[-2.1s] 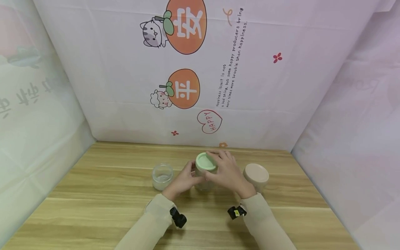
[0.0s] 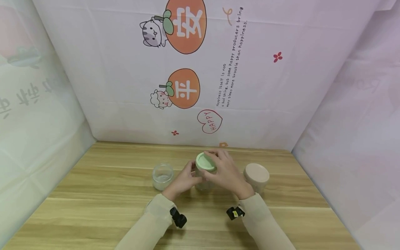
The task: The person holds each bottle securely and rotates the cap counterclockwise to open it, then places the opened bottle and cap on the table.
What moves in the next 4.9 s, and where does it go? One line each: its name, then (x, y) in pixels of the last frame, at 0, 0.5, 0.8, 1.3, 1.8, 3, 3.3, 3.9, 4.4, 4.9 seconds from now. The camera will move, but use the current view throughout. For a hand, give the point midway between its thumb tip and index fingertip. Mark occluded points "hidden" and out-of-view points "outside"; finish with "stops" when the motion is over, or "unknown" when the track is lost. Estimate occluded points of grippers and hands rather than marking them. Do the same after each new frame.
light green jar lid: (207, 162) (207, 162) (207, 162) (207, 162) (207, 161) (209, 158) (210, 159) (213, 166) (217, 173) (220, 179)
right hand: (208, 162) (209, 162) (207, 162) (205, 161) (205, 161) (208, 157) (209, 157) (211, 166) (214, 174) (217, 181)

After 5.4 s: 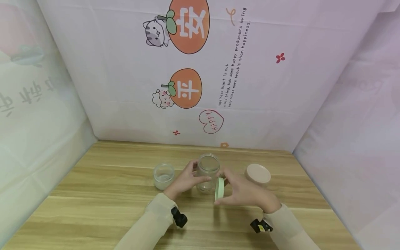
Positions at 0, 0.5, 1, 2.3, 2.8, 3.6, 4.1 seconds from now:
light green jar lid: (219, 190) (215, 201) (212, 205) (209, 209) stops
left hand: (209, 169) (210, 169) (209, 169) (209, 169) (209, 169) (207, 165) (209, 158)
right hand: (220, 191) (220, 201) (216, 205) (212, 211) (211, 207) (220, 187) (228, 182)

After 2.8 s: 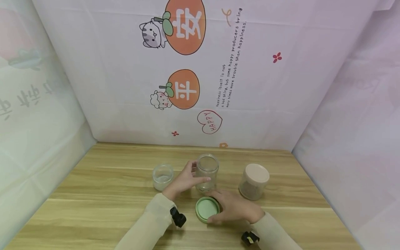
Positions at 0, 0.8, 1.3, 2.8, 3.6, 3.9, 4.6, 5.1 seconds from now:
left hand: (208, 169) (206, 165) (207, 158) (249, 178) (252, 182) (256, 182) stops
right hand: (209, 207) (218, 187) (226, 182) (261, 172) (259, 171) (257, 171) stops

